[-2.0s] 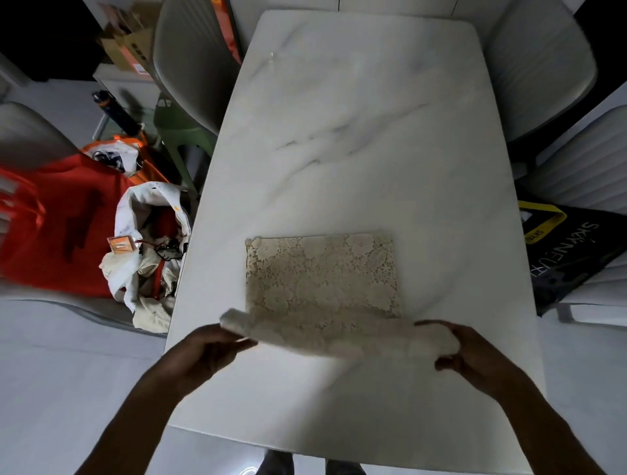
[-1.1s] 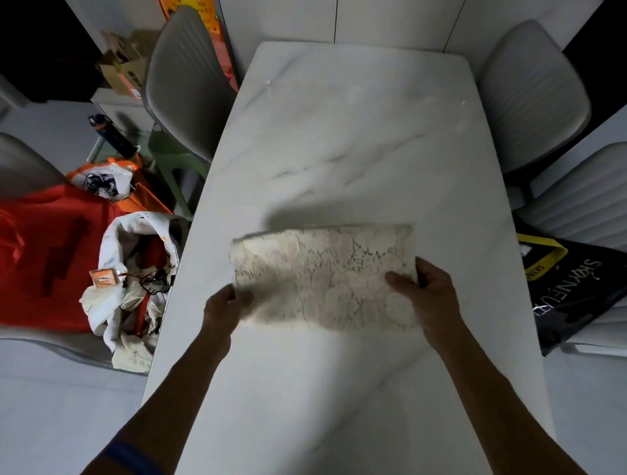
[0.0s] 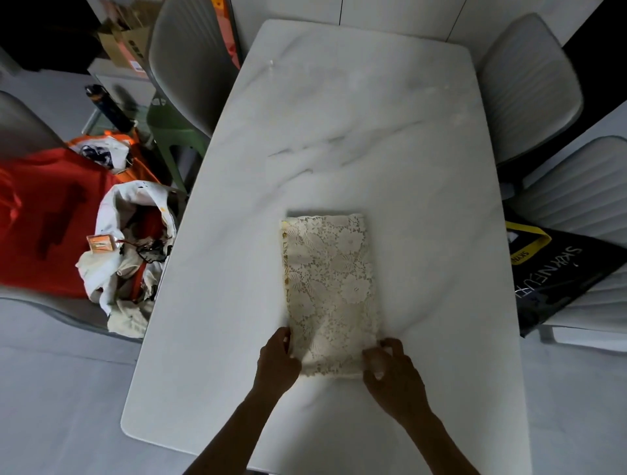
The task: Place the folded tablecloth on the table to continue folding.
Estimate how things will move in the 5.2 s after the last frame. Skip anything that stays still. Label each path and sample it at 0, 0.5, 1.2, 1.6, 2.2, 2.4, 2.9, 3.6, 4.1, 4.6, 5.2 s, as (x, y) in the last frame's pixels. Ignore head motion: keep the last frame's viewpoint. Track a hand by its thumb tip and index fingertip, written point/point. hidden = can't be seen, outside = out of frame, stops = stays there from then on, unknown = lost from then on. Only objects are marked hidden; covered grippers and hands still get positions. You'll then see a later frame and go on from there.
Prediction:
cream lace tablecloth: (329, 294) (336, 302) (336, 305) (335, 306) (326, 326) (325, 323) (326, 302) (328, 298) (324, 293) (328, 349) (331, 337)
left hand: (291, 365)/(296, 340) (305, 299)/(307, 285) (279, 363)/(306, 332) (289, 381)/(309, 340) (280, 391)/(292, 364) (283, 376)/(287, 364) (282, 311)/(264, 338) (295, 309)/(296, 306) (293, 306)/(298, 300) (284, 387)/(292, 361) (282, 341)/(276, 357)
right hand: (367, 372)/(366, 357) (358, 331)/(363, 301) (391, 381)/(368, 352) (375, 398)/(366, 354) (373, 393)/(365, 375) (363, 394)/(361, 368) (355, 323)/(363, 334) (364, 314)/(368, 308) (354, 356)/(342, 317) (371, 363)/(357, 354) (371, 339)/(383, 310)

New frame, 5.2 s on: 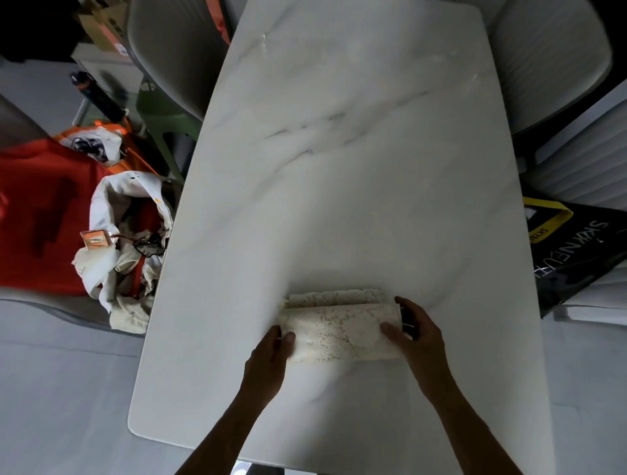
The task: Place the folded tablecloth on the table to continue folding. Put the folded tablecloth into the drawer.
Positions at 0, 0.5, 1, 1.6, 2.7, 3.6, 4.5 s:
cream lace tablecloth: (340, 328) (332, 321) (330, 317) (338, 329) hidden hidden hidden
left hand: (288, 334)/(283, 351) (282, 318)/(280, 343) (281, 311)/(280, 325) (318, 321)/(305, 325) unknown
right hand: (382, 329)/(394, 298) (375, 311)/(385, 291) (317, 322)/(319, 293) (369, 323)/(383, 291) unknown

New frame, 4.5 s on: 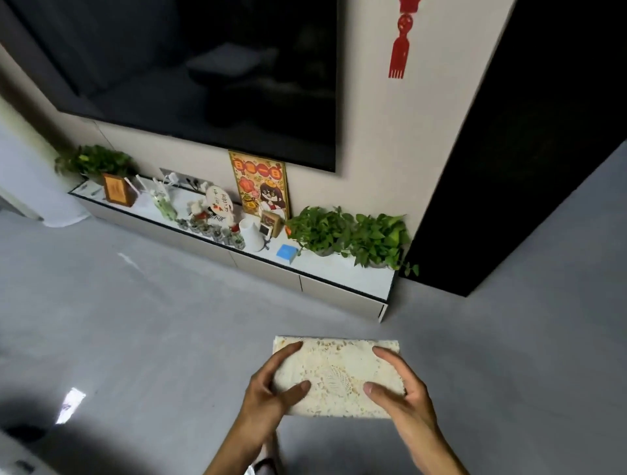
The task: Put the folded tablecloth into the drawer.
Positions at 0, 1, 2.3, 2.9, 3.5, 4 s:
cream lace tablecloth: (336, 377) (326, 314) (331, 306) (329, 318) (327, 312) hidden
light grey cabinet drawer: (341, 299) (341, 299) (329, 320) (328, 337) (326, 327) (336, 298)
left hand: (311, 391)/(304, 353) (313, 306)/(319, 302) (315, 298)/(323, 294) (315, 312)/(321, 309) (320, 291)/(318, 292) (323, 294)/(324, 292)
right hand: (366, 392)/(373, 355) (346, 324)/(344, 321) (350, 321)/(350, 324) (341, 324)/(347, 321) (324, 332)/(323, 325) (344, 309)/(346, 301)

